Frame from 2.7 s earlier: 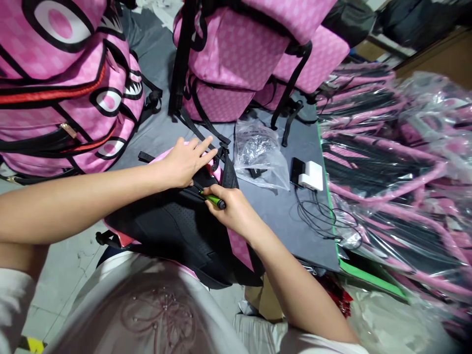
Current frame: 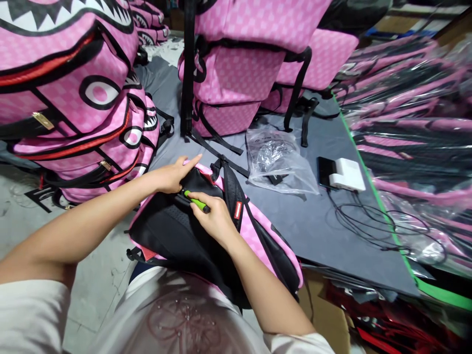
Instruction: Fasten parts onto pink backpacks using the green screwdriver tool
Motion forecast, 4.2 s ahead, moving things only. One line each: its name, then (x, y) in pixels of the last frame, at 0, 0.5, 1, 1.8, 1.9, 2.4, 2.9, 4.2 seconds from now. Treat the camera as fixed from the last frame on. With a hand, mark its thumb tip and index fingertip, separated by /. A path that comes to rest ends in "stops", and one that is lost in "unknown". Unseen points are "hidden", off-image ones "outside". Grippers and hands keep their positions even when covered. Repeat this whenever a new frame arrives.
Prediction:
pink shark backpack with black back panel: (206, 236) (206, 232) (207, 233) (202, 229) (202, 233) (207, 227) (205, 231) (198, 244)
green screwdriver tool: (198, 202) (195, 202) (195, 201) (201, 198) (230, 203) (300, 194) hidden (232, 201)
left hand: (177, 186)/(200, 155) (177, 186)/(199, 155) (177, 187)/(200, 156) (179, 184)/(197, 155) (180, 185)/(198, 155) (185, 189)/(198, 155) (189, 189)/(199, 156) (179, 207)/(166, 172)
right hand: (192, 204)/(185, 196) (192, 205)/(184, 197) (192, 205)/(185, 198) (197, 199)/(193, 195) (226, 195)/(220, 193) (277, 180)/(277, 179) (294, 190)/(290, 191) (201, 202)/(196, 204)

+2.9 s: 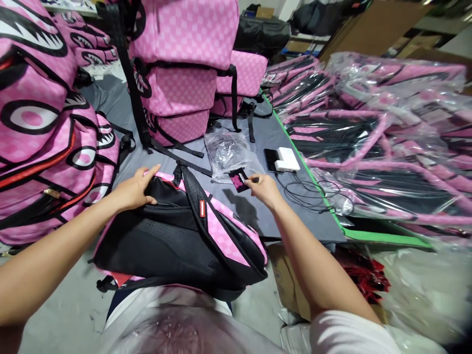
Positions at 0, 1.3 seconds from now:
pink shark backpack with black back panel: (177, 236) (170, 250)
left hand: (155, 199)/(159, 165) (146, 219)/(125, 187)
right hand: (246, 181)/(244, 182) (167, 209)/(164, 212)

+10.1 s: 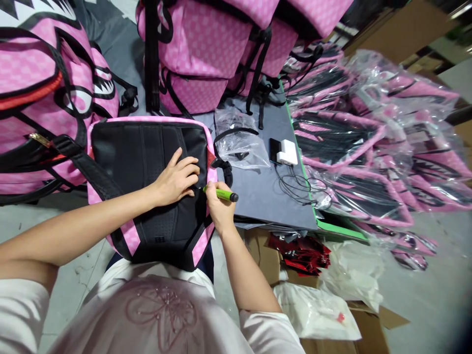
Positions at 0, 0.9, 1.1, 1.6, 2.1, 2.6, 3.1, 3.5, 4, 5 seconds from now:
pink shark backpack with black back panel: (151, 187) (150, 191) (155, 195) (166, 210) (177, 233) (207, 255) (205, 247) (201, 234) (196, 231) (190, 226)
green screwdriver tool: (222, 194) (220, 192) (224, 194) (220, 194) (248, 222) (237, 238) (228, 243) (229, 225) (231, 212) (221, 200)
left hand: (196, 191)/(193, 184) (196, 192)/(192, 183) (195, 193)/(192, 184) (194, 193)/(193, 180) (208, 208)/(199, 189) (211, 195)/(211, 191) (204, 187)/(227, 152) (197, 196)/(231, 159) (202, 188)/(227, 154) (193, 188)/(218, 151)
right hand: (208, 182)/(207, 194) (207, 181)/(205, 193) (208, 182)/(206, 194) (207, 184)/(205, 195) (227, 213)/(229, 188) (221, 217)/(222, 205) (212, 229)/(210, 216) (216, 214)/(216, 200) (215, 207)/(215, 197) (212, 203)/(208, 197)

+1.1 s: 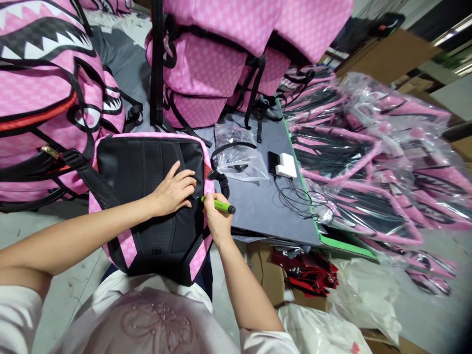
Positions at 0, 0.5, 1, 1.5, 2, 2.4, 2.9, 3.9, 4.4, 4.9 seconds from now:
pink shark backpack with black back panel: (153, 205) (163, 220) (172, 244) (202, 268) (200, 260) (197, 246) (192, 242) (186, 237) (183, 236) (181, 239)
green screwdriver tool: (220, 206) (216, 205) (241, 234) (231, 251) (223, 256) (224, 237) (227, 224) (217, 211) (209, 209) (211, 208)
left hand: (192, 204)/(190, 195) (192, 203)/(191, 190) (204, 220)/(195, 200) (207, 206)/(207, 202) (201, 198)/(223, 164) (194, 206)/(227, 171) (199, 198)/(223, 167) (191, 198)/(215, 164) (191, 194)/(207, 165) (191, 193)/(206, 165)
right hand: (205, 193)/(203, 204) (203, 195)/(202, 206) (221, 225)/(223, 200) (215, 228)/(216, 217) (207, 241)/(205, 227) (212, 226)/(212, 211) (211, 219)/(211, 208) (208, 214)/(205, 208) (202, 213)/(196, 208) (201, 213)/(201, 204)

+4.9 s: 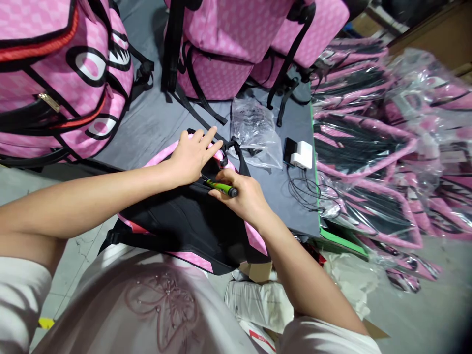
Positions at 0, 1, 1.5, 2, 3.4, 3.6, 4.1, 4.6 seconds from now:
pink shark backpack with black back panel: (188, 214) (186, 212) (186, 213) (188, 216) (198, 226) (199, 224) (191, 221) (185, 217)
green screwdriver tool: (223, 188) (217, 190) (218, 191) (217, 191) (215, 196) (209, 193) (191, 186) (187, 185)
left hand: (202, 170)/(223, 141) (200, 170)/(221, 143) (200, 170)/(219, 142) (199, 171)/(218, 143) (168, 170)/(200, 133) (166, 171)/(201, 135) (168, 167)/(190, 131) (169, 164)/(188, 133)
right hand: (212, 192)/(213, 182) (223, 194)/(203, 191) (224, 194)/(204, 193) (220, 196)/(205, 191) (216, 200)/(204, 194) (206, 197)/(195, 188) (187, 187)/(182, 178) (182, 185)/(178, 176)

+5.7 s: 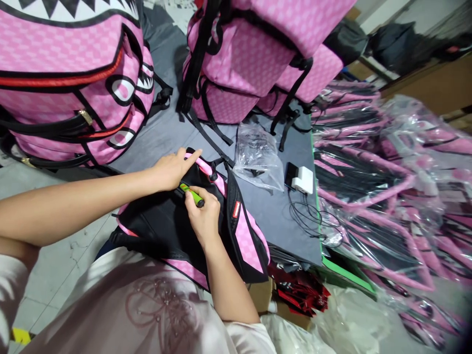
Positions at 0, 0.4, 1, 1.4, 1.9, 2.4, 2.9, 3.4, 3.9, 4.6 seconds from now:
pink shark backpack with black back panel: (188, 224) (191, 224) (193, 224) (193, 224) (208, 228) (210, 223) (210, 231) (228, 270) (203, 241) (197, 232)
green screwdriver tool: (193, 196) (198, 197) (197, 198) (195, 196) (247, 190) (278, 186) (299, 199) (305, 224) (271, 212) (244, 201)
small black and pink tag: hidden hidden hidden hidden hidden hidden (272, 177) (261, 203) (244, 197) hidden
left hand: (179, 177)/(200, 152) (177, 176)/(199, 152) (177, 177)/(200, 151) (179, 177)/(202, 152) (191, 179)/(212, 155) (191, 176)/(213, 155) (193, 179)/(212, 154) (256, 207)/(255, 204) (193, 196)/(186, 162) (180, 196)/(175, 173)
right hand: (191, 194)/(189, 191) (193, 197)/(188, 190) (191, 197)/(188, 190) (190, 198)/(186, 192) (268, 182)/(265, 179) (254, 174)/(260, 172) (273, 180)/(275, 181) (278, 215)/(273, 200) (259, 202)/(252, 199) (204, 195)/(200, 195)

